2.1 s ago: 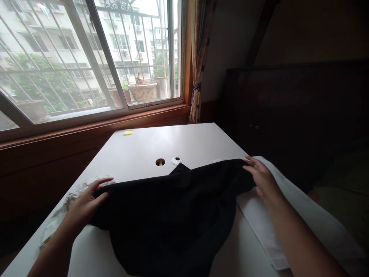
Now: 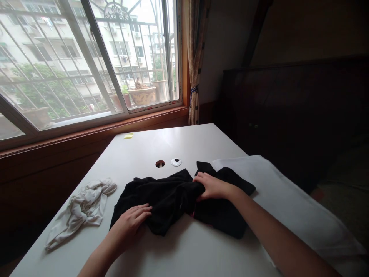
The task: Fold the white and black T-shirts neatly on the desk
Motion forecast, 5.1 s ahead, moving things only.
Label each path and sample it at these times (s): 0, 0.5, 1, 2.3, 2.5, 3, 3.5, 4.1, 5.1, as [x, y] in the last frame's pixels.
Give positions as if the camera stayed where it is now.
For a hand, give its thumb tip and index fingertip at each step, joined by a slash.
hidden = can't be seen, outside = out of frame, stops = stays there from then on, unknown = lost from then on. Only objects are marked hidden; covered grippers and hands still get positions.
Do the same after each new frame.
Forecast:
black T-shirt with pink lettering: [179, 200] [173, 256] [172, 210] [166, 220] [165, 220] [167, 210] [169, 198] [170, 194] [169, 195]
right hand: [200, 202]/[193, 188] outside [201, 141]/[196, 133] [202, 233]/[195, 216] [197, 197]/[194, 188] [188, 178]/[188, 168] [189, 166]/[189, 159] [189, 161]/[189, 155] [218, 265]/[203, 247]

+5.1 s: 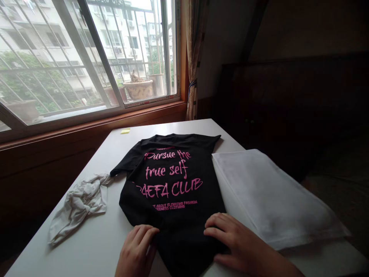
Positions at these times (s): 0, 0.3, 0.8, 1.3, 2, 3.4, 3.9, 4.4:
black T-shirt with pink lettering: [170, 189] [169, 184] [169, 197] [169, 201] [169, 203] [168, 199] [155, 210] [152, 218]
crumpled white T-shirt: [81, 204] [81, 204] [81, 204] [81, 204] [77, 189] [82, 182] stops
left hand: [155, 240]/[159, 232] [124, 226]/[128, 217] unknown
right hand: [220, 252]/[205, 237] [227, 230]/[214, 226] [236, 232]/[235, 235] [228, 228]/[219, 207] [236, 251]/[221, 225] [213, 199]/[206, 195] [213, 247]/[208, 249] [222, 182]/[219, 182]

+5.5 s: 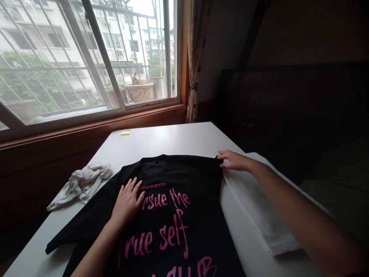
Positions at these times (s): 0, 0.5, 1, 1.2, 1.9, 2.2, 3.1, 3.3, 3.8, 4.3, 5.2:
black T-shirt with pink lettering: [156, 218] [158, 217] [157, 216] [157, 216] [156, 211] stops
left hand: [143, 193]/[142, 182] [141, 190]/[139, 179] [142, 182]/[140, 173] [144, 177]/[142, 169] [131, 174]/[134, 167] [110, 191]/[112, 181] unknown
right hand: [220, 166]/[219, 165] [223, 151]/[226, 152] unknown

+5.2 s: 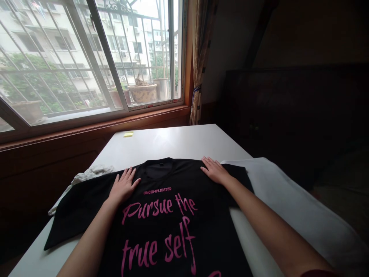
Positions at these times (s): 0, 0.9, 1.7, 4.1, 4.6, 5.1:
black T-shirt with pink lettering: [160, 219] [162, 219] [162, 216] [158, 230] [157, 223] [155, 217]
right hand: [201, 167]/[201, 159] [194, 166]/[194, 160] [185, 172]/[185, 163] [243, 212]/[235, 205] [231, 171]/[238, 162] [237, 167]/[241, 158]

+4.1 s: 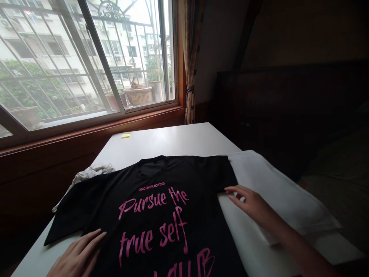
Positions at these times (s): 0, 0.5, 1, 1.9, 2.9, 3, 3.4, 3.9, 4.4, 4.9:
black T-shirt with pink lettering: [156, 217] [155, 213] [154, 208] [155, 205] [154, 206] [154, 205] [155, 202] stops
right hand: [230, 196]/[224, 191] [222, 163]/[229, 155] [226, 159]/[230, 151] [195, 164]/[189, 151] [217, 195]/[209, 192] [217, 195]/[210, 193] [218, 197]/[215, 197] [217, 197]/[210, 188] [220, 195]/[212, 191] [214, 195]/[213, 196]

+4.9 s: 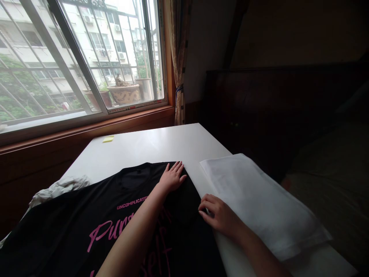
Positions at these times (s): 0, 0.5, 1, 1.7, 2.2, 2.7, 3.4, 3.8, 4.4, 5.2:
black T-shirt with pink lettering: [134, 224] [134, 224] [135, 232] [137, 240] [139, 244] [138, 249] [150, 242] [147, 245] [148, 239] [147, 231]
left hand: [186, 177]/[186, 165] [185, 175]/[186, 163] [134, 194]/[136, 182] [106, 236]/[107, 214] outside outside unknown
right hand: [203, 212]/[201, 213] [198, 215]/[191, 205] [198, 209]/[198, 212] [173, 212]/[170, 196] [180, 210]/[174, 197] [194, 192]/[194, 183] [199, 179]/[197, 170] [197, 185]/[195, 177] [174, 177]/[176, 168] [163, 179]/[165, 169]

